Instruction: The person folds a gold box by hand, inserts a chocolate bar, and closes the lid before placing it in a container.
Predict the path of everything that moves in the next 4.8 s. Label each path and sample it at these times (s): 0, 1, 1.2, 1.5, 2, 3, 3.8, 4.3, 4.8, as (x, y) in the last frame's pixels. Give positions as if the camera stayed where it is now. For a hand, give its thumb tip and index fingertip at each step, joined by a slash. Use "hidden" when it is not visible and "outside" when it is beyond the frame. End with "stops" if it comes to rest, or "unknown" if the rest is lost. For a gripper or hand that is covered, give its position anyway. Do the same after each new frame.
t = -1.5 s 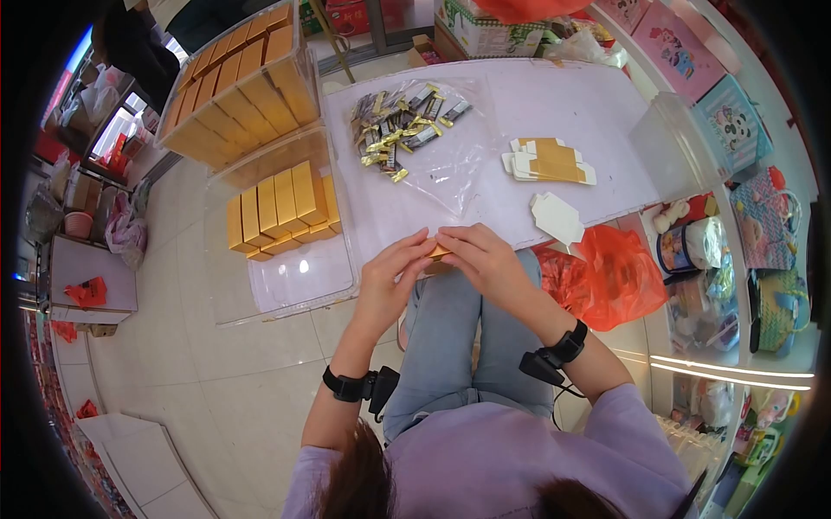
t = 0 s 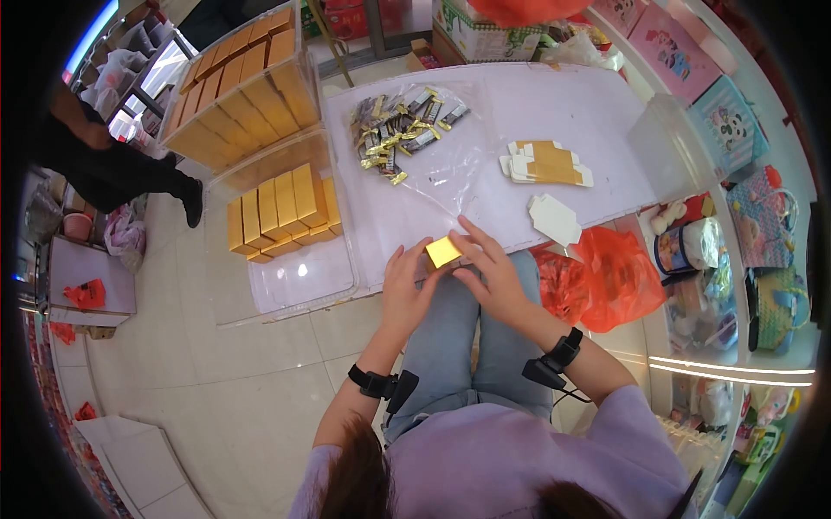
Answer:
gold chocolate box: (441, 254) (439, 237) (444, 233) (449, 236) (445, 233) (394, 200) (252, 192) (271, 177) (300, 188)
left hand: (434, 272)/(428, 239) (412, 264)/(401, 234) (425, 257)/(412, 223) (432, 258)/(434, 221) (428, 257)/(425, 224) (341, 239)/(312, 204) (326, 263)/(311, 212) (325, 258)/(303, 217) (325, 259)/(302, 219)
right hand: (458, 268)/(455, 235) (468, 250)/(452, 223) (468, 248)/(458, 217) (468, 251)/(466, 223) (466, 247)/(462, 223) (430, 189)/(409, 183) (274, 199)/(254, 174) (290, 186)/(261, 163) (330, 204)/(306, 183)

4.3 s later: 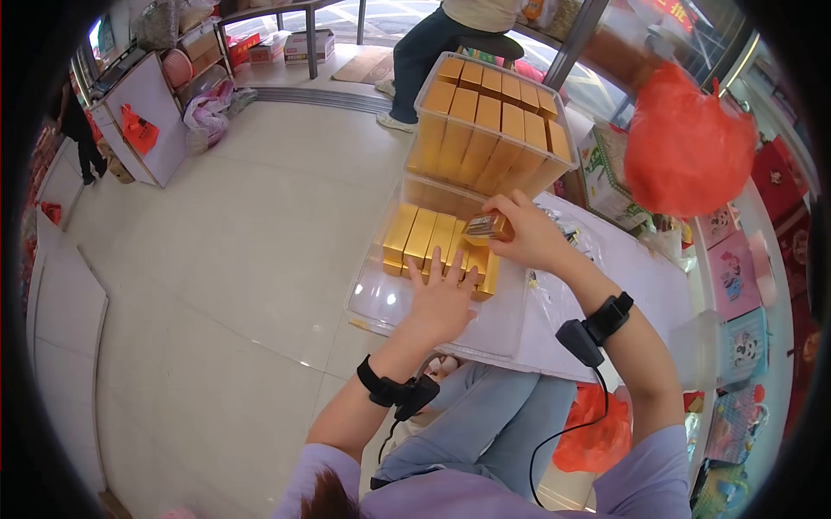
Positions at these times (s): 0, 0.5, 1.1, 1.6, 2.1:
gold chocolate box: (488, 227) (489, 249) (500, 252) (503, 261) (503, 261)
left hand: (472, 315)/(472, 270) (472, 315)/(471, 272) (470, 316)/(471, 272) (464, 287)/(460, 257) (570, 343)/(578, 338)
right hand: (498, 247)/(487, 209) (501, 277)/(498, 249) (495, 286)/(498, 269) (571, 301)/(574, 283) (614, 349)/(630, 320)

